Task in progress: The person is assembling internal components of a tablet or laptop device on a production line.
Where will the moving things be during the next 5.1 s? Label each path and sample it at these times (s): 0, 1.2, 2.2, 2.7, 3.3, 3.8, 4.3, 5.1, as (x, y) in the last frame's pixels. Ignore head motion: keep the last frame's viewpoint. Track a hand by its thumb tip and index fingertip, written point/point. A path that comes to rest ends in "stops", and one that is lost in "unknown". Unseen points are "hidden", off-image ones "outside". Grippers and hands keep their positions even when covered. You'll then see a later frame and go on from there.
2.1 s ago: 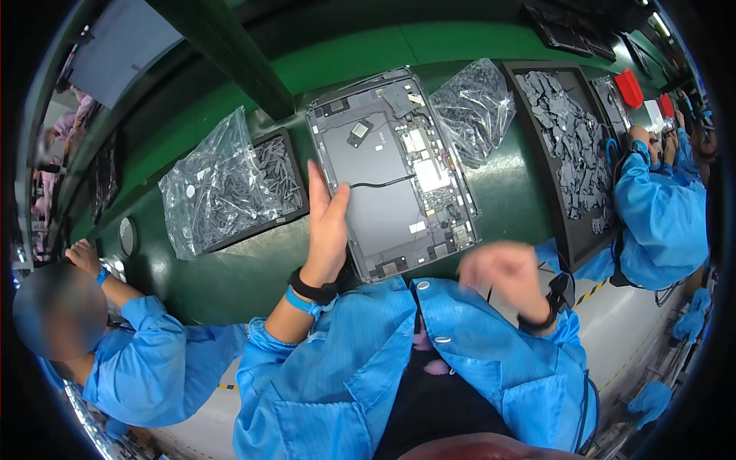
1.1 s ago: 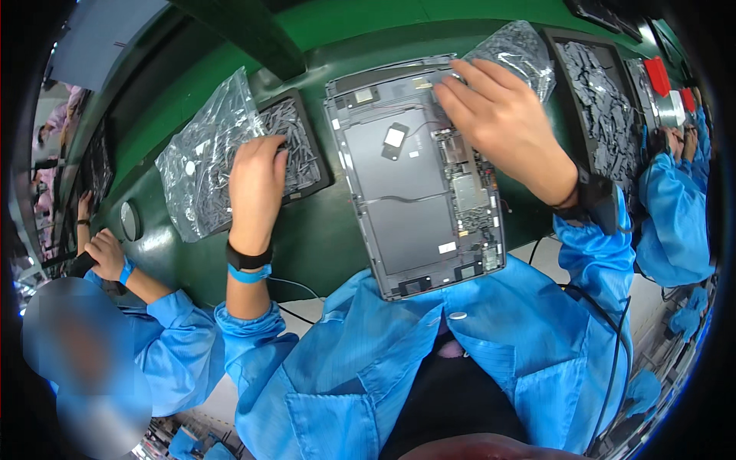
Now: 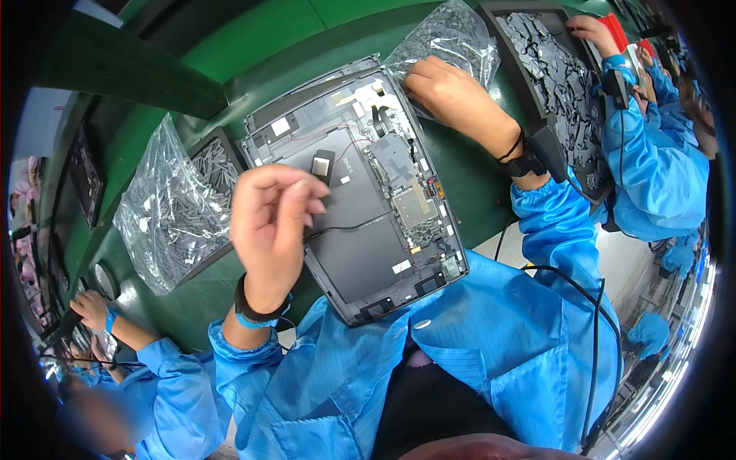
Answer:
small gray button strip: hidden (326, 180) (318, 188) (317, 193) (318, 191) (304, 168) (320, 163) (338, 71)
left hand: (296, 185)/(292, 174) (316, 185)/(312, 176) (314, 192)/(308, 182) (309, 195)/(303, 186) (311, 195)/(306, 185) (293, 175)/(298, 160) (309, 178)/(308, 158) (319, 83)/(331, 17)
right hand: (418, 94)/(416, 90) (397, 83)/(386, 67) (396, 91)/(388, 69) (389, 87)/(384, 69) (395, 90)/(383, 69) (391, 89)/(385, 73) (328, 173)/(330, 166) (361, 74)/(368, 62)

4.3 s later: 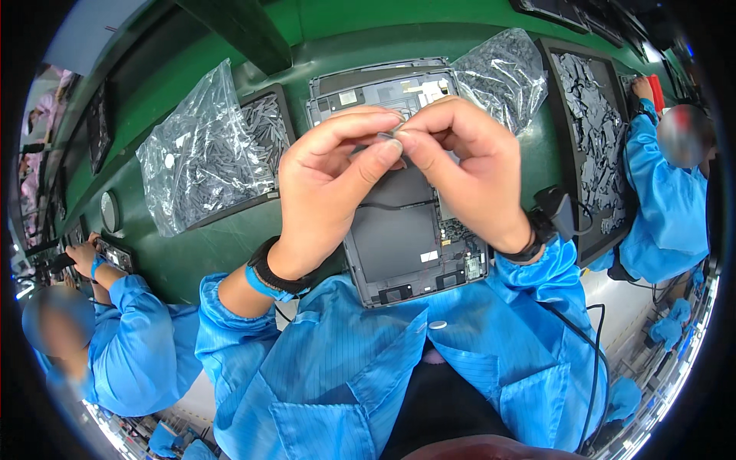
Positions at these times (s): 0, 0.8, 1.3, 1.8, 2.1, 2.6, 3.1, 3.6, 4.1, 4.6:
flat gray plastic cover plate: (447, 149) (447, 149) (447, 149) (447, 149) (447, 149) (447, 149) (437, 137) (440, 89) (438, 86) (438, 83)
small gray button strip: (394, 130) (427, 57) (423, 69) (421, 70) (422, 68) (424, 70) hidden hidden hidden hidden
left hand: (382, 139)/(385, 122) (407, 62)/(433, 10) (406, 78)/(403, 69) (410, 78)/(402, 73) (408, 79)/(395, 80) (407, 79)/(401, 74) (406, 77)/(398, 75) (409, 81)/(400, 78) (397, 85)/(398, 79) (397, 90)/(400, 82)
right hand: (398, 141)/(401, 136) (445, 66)/(455, 57) (446, 81)/(446, 73) (435, 78)/(434, 66) (439, 79)/(439, 72) (443, 82)/(441, 74) (476, 174)/(455, 143) (463, 127)/(447, 99) (453, 127)/(446, 104) (459, 126)/(450, 98)

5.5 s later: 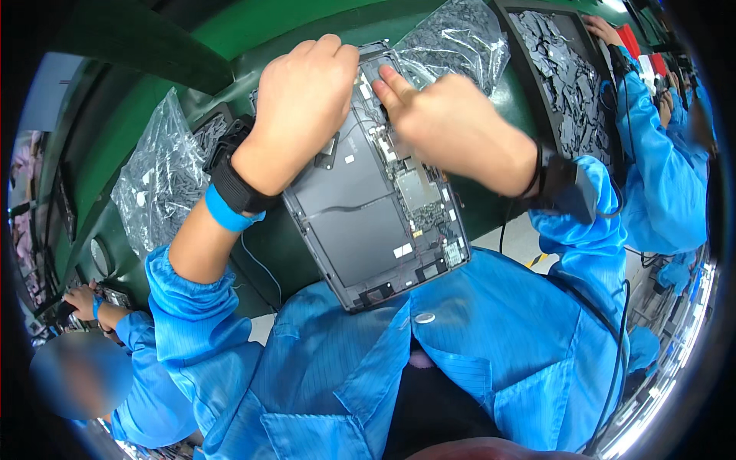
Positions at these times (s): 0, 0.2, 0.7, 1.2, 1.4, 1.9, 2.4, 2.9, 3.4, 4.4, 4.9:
open gray tablet chassis: (370, 186) (367, 185) (362, 186) (338, 179) (335, 165) outside outside stops
open gray tablet chassis: hidden hidden outside outside outside outside outside outside (402, 26) (337, 173) (337, 173)
left hand: (338, 78)/(337, 70) (296, 107)/(289, 69) (320, 221)/(289, 181) (304, 225)/(286, 175) (290, 207)/(287, 160) (272, 191)/(277, 153) (263, 190)/(261, 161) (249, 146)/(256, 108) (248, 12)/(295, 5) (266, 159)/(247, 112) (339, 91)/(340, 52)
right hand: (413, 116)/(383, 88) (439, 100)/(410, 73) (435, 190)/(433, 139) (439, 196)/(450, 129) (451, 179)/(456, 114) outside outside outside (494, 88)/(468, 43) (423, 76)/(419, 73) (427, 57)/(421, 46)

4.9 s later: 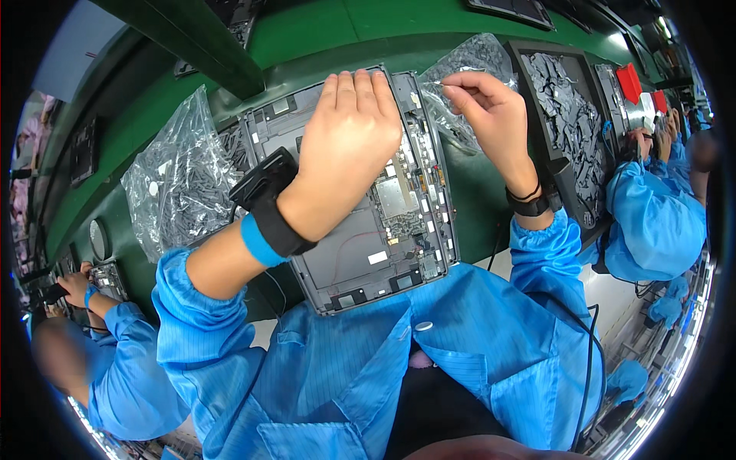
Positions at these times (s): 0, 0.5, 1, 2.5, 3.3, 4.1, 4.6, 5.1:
open gray tablet chassis: (351, 195) (352, 191) (359, 192) (359, 194) (362, 202) (372, 196) stops
small gray button strip: hidden hidden hidden (297, 150) (352, 108) (378, 78) (372, 79) (368, 80)
left hand: (367, 113)/(373, 77) (241, 174)/(241, 159) (244, 164)/(240, 158) (290, 163)/(294, 142) (326, 143)/(321, 103) (355, 81)/(355, 72) (361, 82)/(348, 81) (356, 83)/(345, 84)
right hand: (448, 92)/(444, 80) (390, 76)/(393, 66) (405, 74)/(411, 74) (406, 81)/(409, 72) (378, 113)/(373, 100) (406, 81)/(404, 76) (382, 76)/(382, 70) (383, 79)/(387, 72)

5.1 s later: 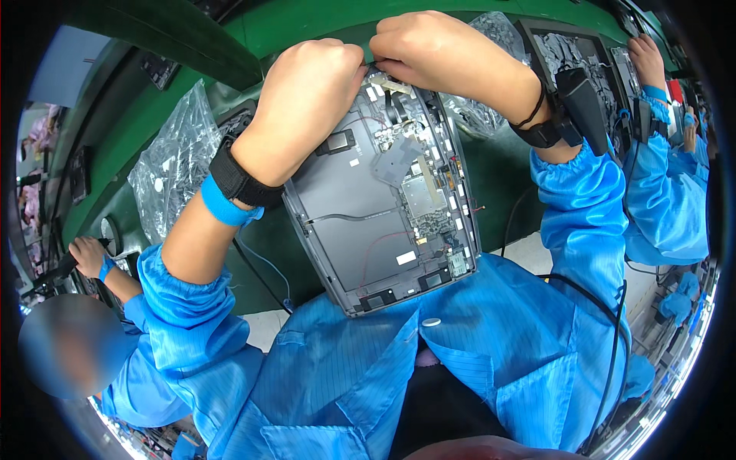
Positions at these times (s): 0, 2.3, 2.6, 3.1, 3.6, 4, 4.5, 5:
open gray tablet chassis: (377, 193) (372, 193) (373, 195) (370, 196) (371, 191) (371, 187) (364, 166) outside
flat gray plastic cover plate: (397, 161) (391, 75) (387, 78) (384, 77) (390, 75) (396, 78) (396, 78) hidden
left hand: (357, 70)/(345, 71) (358, 67)/(353, 66) (355, 71)/(349, 70) (346, 72)/(340, 74) (354, 73)/(347, 74) (301, 219)/(281, 176) (277, 190)/(292, 161) (293, 8)/outside
right hand: (385, 64)/(390, 56) (414, 110)/(404, 91) (420, 113)/(403, 92) (419, 114)/(398, 92) (426, 123)/(408, 102) (454, 176)/(454, 141) (467, 194)/(467, 112) outside

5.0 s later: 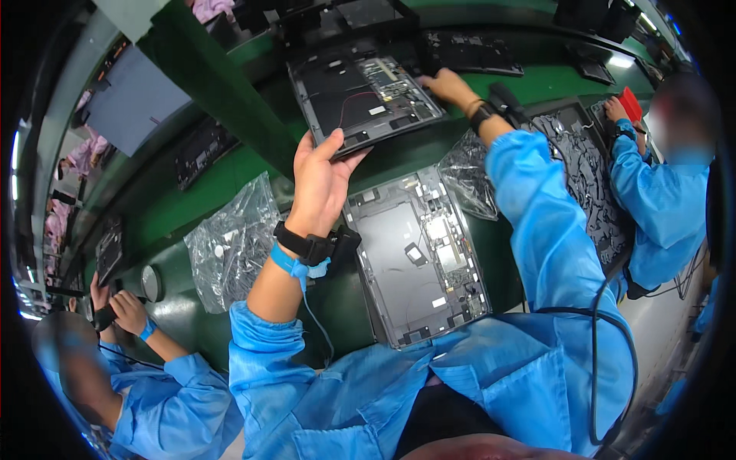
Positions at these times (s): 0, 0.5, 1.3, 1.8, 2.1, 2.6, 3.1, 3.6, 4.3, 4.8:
open gray tablet chassis: (362, 98) (316, 80) (311, 105) (309, 121) stops
open gray tablet chassis: (391, 99) (407, 86) (441, 126) (390, 267) (395, 273) stops
left hand: (336, 132)/(335, 120) (306, 104)/(310, 100) (348, 96)/(362, 95) (338, 243)/(337, 229) (341, 258)/(329, 239) (400, 225)/(393, 194) (420, 262)/(426, 229) (299, 252)/(296, 241) (295, 244)/(292, 242) (346, 237)/(352, 218)
right hand: (414, 81)/(427, 81) (441, 59)/(441, 58) (511, 139)/(495, 125) (476, 196)/(471, 191) (465, 204)/(466, 199) (475, 187)/(479, 186) (439, 172)/(438, 166) (425, 173)/(422, 163) (431, 180)/(423, 169) (429, 175)/(424, 161)

